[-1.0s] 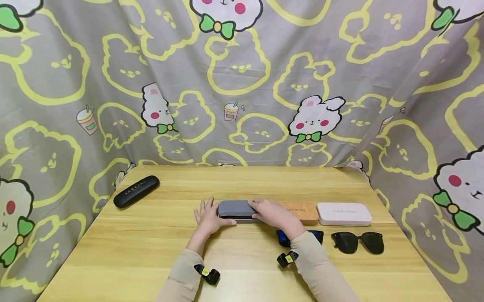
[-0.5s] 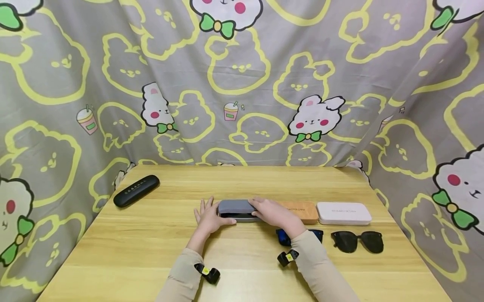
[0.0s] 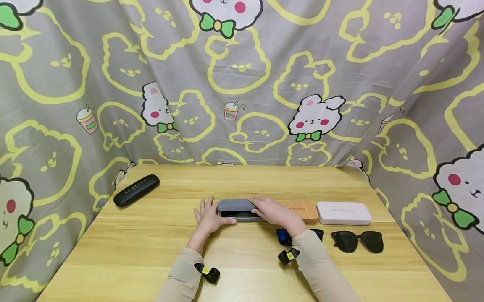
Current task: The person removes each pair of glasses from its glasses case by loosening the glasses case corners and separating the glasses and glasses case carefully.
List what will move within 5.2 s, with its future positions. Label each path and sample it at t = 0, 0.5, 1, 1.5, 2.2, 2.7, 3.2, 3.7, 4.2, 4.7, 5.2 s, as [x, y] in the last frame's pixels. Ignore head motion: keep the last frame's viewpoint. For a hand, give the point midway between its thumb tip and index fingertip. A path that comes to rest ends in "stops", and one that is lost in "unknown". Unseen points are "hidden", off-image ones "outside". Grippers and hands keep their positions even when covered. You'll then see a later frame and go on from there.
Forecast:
right hand: [250, 207] [249, 205] [249, 204] [252, 198] [251, 197] [250, 197] [251, 197] [250, 198] [253, 196] [255, 204] [258, 208]

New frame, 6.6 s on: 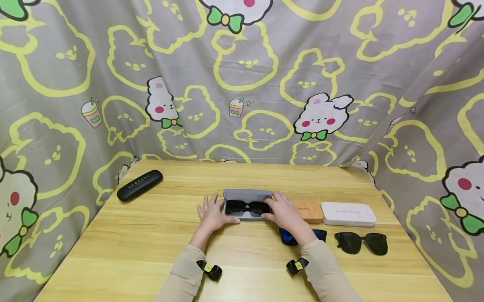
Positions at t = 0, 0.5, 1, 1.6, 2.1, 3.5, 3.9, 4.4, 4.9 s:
black rectangular sunglasses: [247, 207] [248, 208] [250, 207] [251, 207] [252, 207] [255, 206] [255, 206] [255, 209] [257, 214]
right hand: [263, 211] [264, 209] [265, 207] [266, 207] [267, 207] [271, 206] [272, 205] [273, 208] [274, 212]

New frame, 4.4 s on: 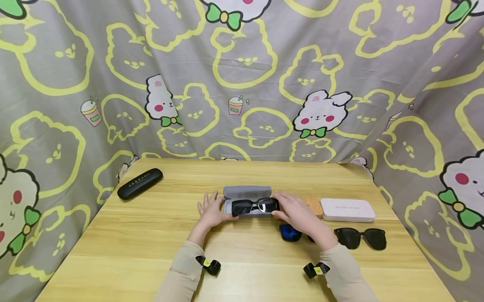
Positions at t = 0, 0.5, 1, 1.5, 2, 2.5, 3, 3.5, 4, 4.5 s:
black rectangular sunglasses: [255, 206] [257, 211] [256, 216] [253, 221] [251, 224] stops
right hand: [273, 205] [274, 209] [273, 213] [270, 218] [268, 220] [267, 224] [266, 228] stops

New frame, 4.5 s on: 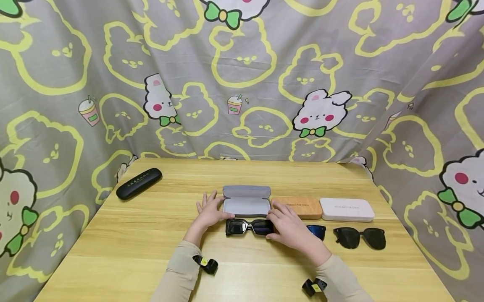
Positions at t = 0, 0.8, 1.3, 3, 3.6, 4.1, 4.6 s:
right hand: [267, 230] [268, 230] [268, 230] [265, 221] [261, 209] [258, 197] [256, 188]

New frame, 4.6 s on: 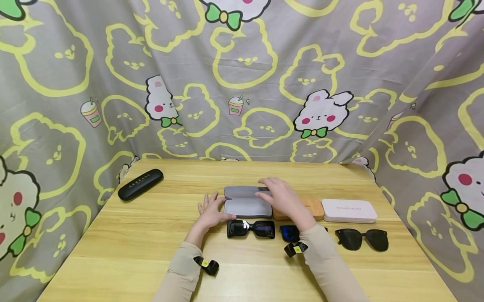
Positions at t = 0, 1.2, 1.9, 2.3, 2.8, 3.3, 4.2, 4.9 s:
right hand: [257, 189] [261, 184] [260, 186] [257, 188] [258, 192] [256, 195] [253, 204] [254, 206]

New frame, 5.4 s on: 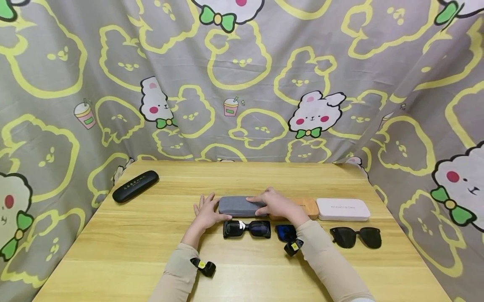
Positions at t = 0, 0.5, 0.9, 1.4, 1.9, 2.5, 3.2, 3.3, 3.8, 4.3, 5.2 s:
right hand: [251, 208] [252, 210] [252, 210] [252, 206] [248, 202] [228, 194] [200, 188] [196, 188] [182, 184] [170, 177] [163, 177]

